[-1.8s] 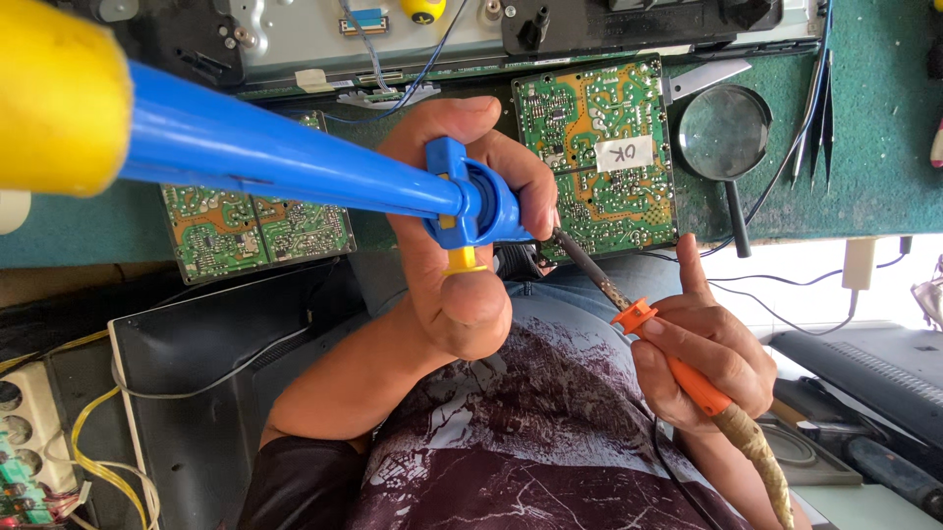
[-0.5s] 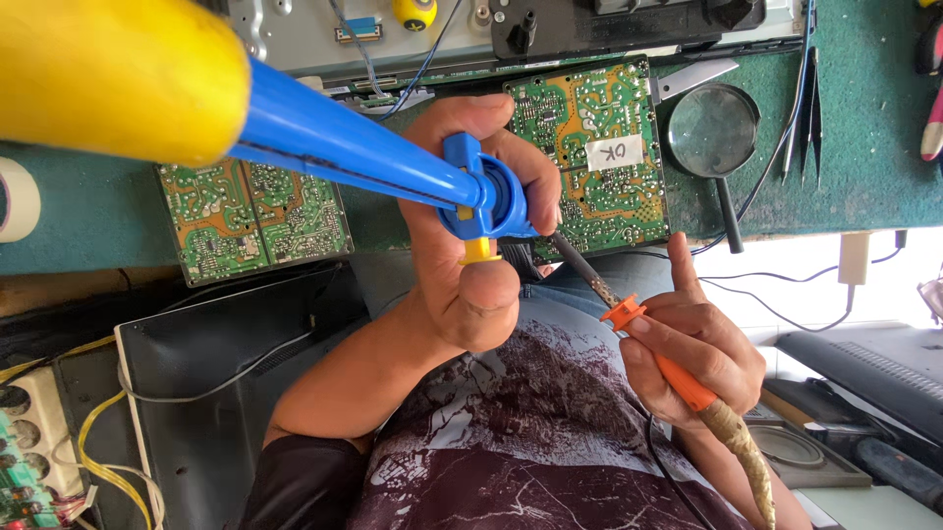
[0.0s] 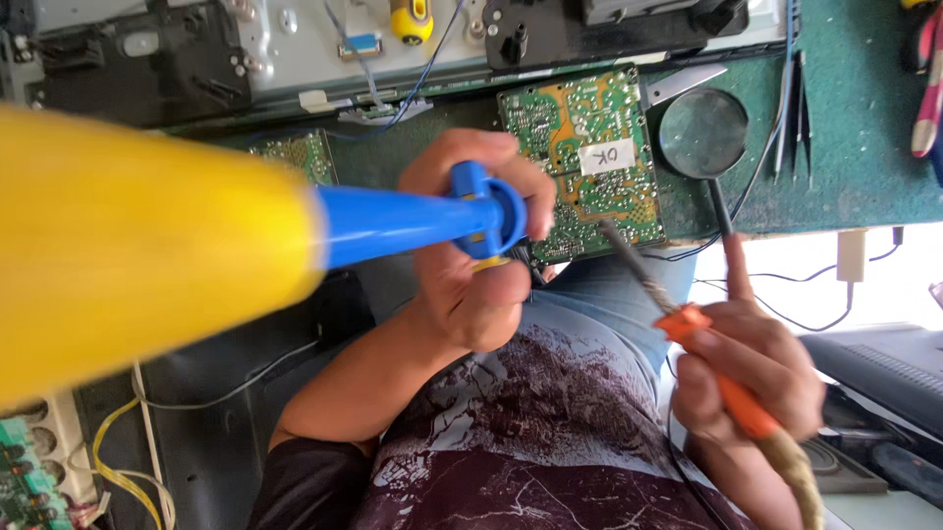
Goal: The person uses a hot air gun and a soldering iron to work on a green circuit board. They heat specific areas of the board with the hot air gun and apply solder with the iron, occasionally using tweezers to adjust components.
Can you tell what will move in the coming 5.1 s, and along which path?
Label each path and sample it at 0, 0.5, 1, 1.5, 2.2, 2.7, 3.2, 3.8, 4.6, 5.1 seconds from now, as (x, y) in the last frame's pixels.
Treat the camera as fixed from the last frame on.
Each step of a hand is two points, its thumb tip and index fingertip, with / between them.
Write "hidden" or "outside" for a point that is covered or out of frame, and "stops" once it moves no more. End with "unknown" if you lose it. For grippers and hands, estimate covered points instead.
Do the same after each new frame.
blue and yellow desoldering pump: (483, 215) (549, 358) (618, 375) outside outside stops
orange-handled soldering iron: (700, 342) (884, 362) (709, 355) (859, 288) outside outside outside outside outside outside
blue spool of solder wire: hidden (446, 211) (446, 211) (446, 211) (439, 189) (402, 189) (404, 168) (398, 174) stops
black tweezers: (802, 118) (802, 118) (802, 118) (802, 118) (802, 118) (802, 118) (802, 118) (828, 102) (815, 98) (815, 98)
left hand: (505, 285)/(500, 164) (566, 443)/(553, 337) (603, 476)/(597, 349) (314, 69)/outside (457, 168)/(477, 150) (420, 184)/(431, 168) (435, 173)/(448, 164) (528, 249)/(548, 253) unknown
right hand: (705, 367)/(699, 344) (939, 462)/(890, 409) (771, 422)/(746, 380) (857, 306)/(888, 293) outside outside outside (831, 159)/(837, 120) outside outside

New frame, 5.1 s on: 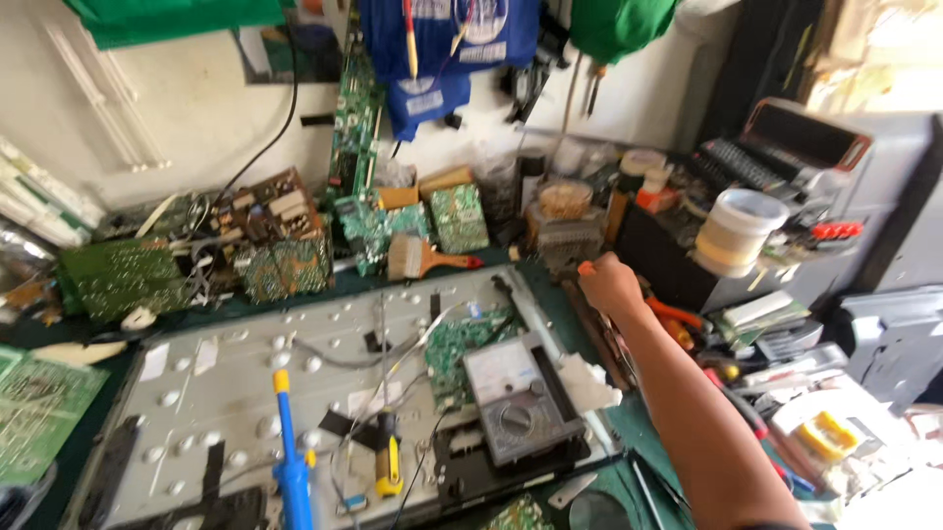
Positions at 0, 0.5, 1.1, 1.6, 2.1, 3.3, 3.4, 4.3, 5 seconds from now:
orange-handled soldering iron: (588, 272) (757, 331) (725, 298) (609, 268) (594, 270) hidden hidden hidden hidden
green circuit board with OK label: (513, 517) (513, 517) (513, 517) (513, 517) (513, 517) outside outside outside outside
black tweezers: (663, 484) (663, 484) (663, 484) (663, 484) (663, 484) outside outside outside outside
left hand: outside/(479, 506) (514, 505)/(522, 485) outside unknown
right hand: (586, 278)/(603, 271) (760, 363)/(752, 346) (723, 324)/(736, 317) (611, 268)/(622, 280) (587, 289)/(610, 278) outside outside outside outside

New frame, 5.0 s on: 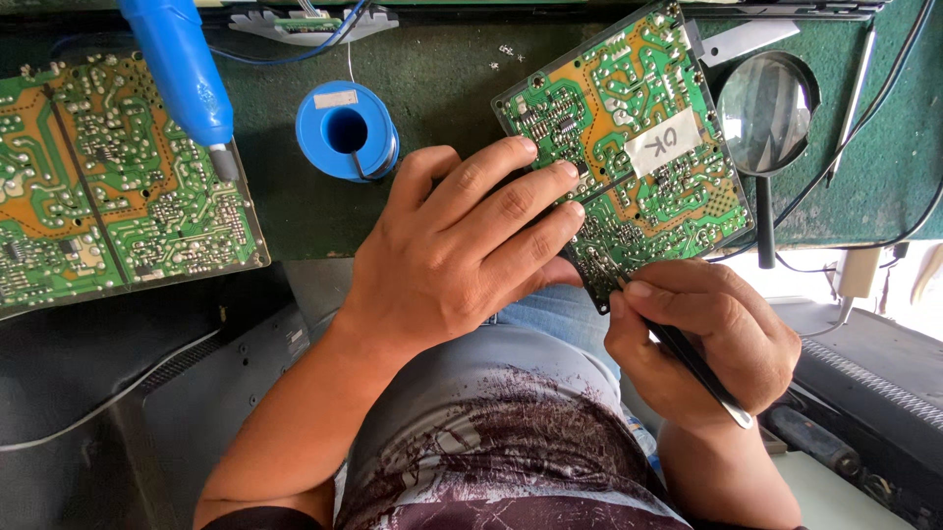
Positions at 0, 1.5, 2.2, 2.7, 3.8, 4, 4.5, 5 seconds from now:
black tweezers: (684, 353) (701, 340) stops

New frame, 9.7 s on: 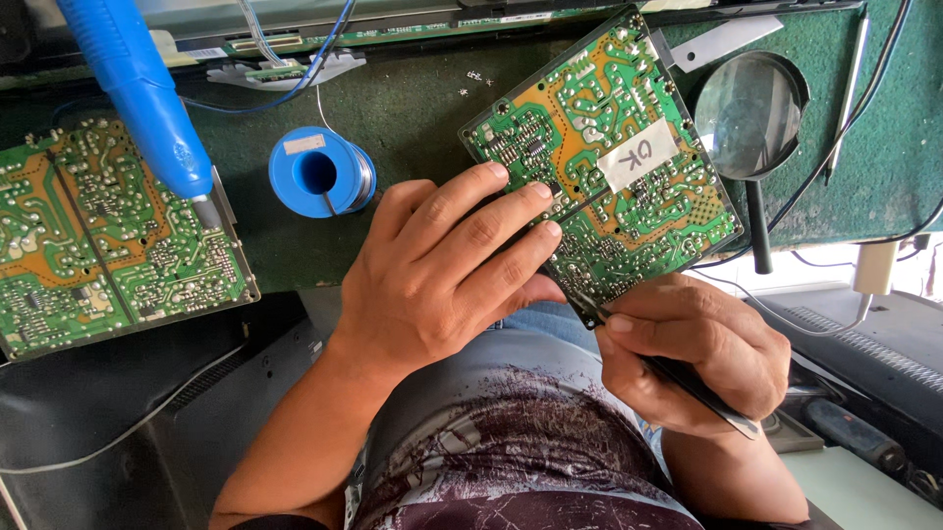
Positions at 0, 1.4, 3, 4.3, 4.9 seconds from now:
orange-handled soldering iron: hidden outside outside (791, 393) (812, 316)
green circuit board with OK label: (601, 165) (601, 165) (601, 165) (601, 165) (609, 182)
blue spool of solder wire: (320, 172) (320, 172) (326, 180) (467, 305) (440, 243)
black tweezers: (672, 370) (904, 69) stops
left hand: (573, 294)/(553, 237) (544, 329)/(583, 312) (371, 223)/(364, 172) (530, 335)/(506, 281) (507, 289)/(481, 167)
right hand: (608, 324)/(622, 339) outside outside (816, 481)/(847, 402) (877, 393)/(877, 344)

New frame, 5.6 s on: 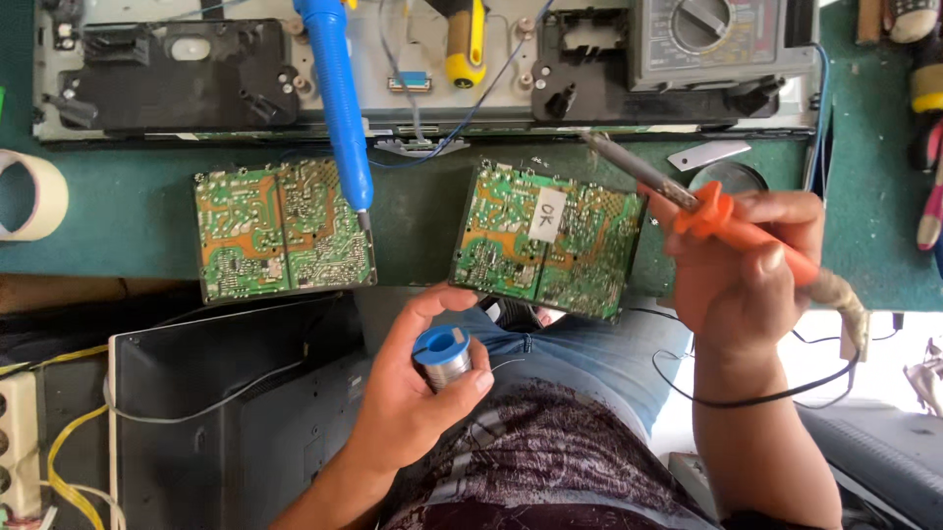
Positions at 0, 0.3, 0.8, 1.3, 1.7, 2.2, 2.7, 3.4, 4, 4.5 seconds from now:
orange-handled soldering iron: (722, 221) (714, 226) (652, 365) (665, 358) (790, 345) (756, 306) (767, 290) (751, 273) (741, 282) (740, 278)
green circuit board with OK label: (548, 241) (541, 213) stops
blue spool of solder wire: (443, 358) (431, 344) (532, 361) (531, 353) (498, 320) (499, 323) (510, 311) (519, 328) (544, 334) (544, 334)
left hand: (486, 380)/(474, 313) (472, 362)/(449, 304) (577, 393)/(546, 350) (580, 398)/(553, 332) (539, 327)/(509, 286) (542, 323)/(507, 294) (554, 310)/(519, 285) (554, 322)/(533, 303) (568, 332)/(556, 305) (567, 330)/(556, 306)
right hand: (764, 264)/(751, 227) (756, 271)/(748, 239) (640, 421)/(636, 392) (680, 409)/(641, 376) (868, 397)/(819, 336) (795, 324)/(788, 306) (804, 309)/(805, 292) (779, 282)/(783, 265) (768, 294)/(774, 276) (763, 287)/(770, 270)

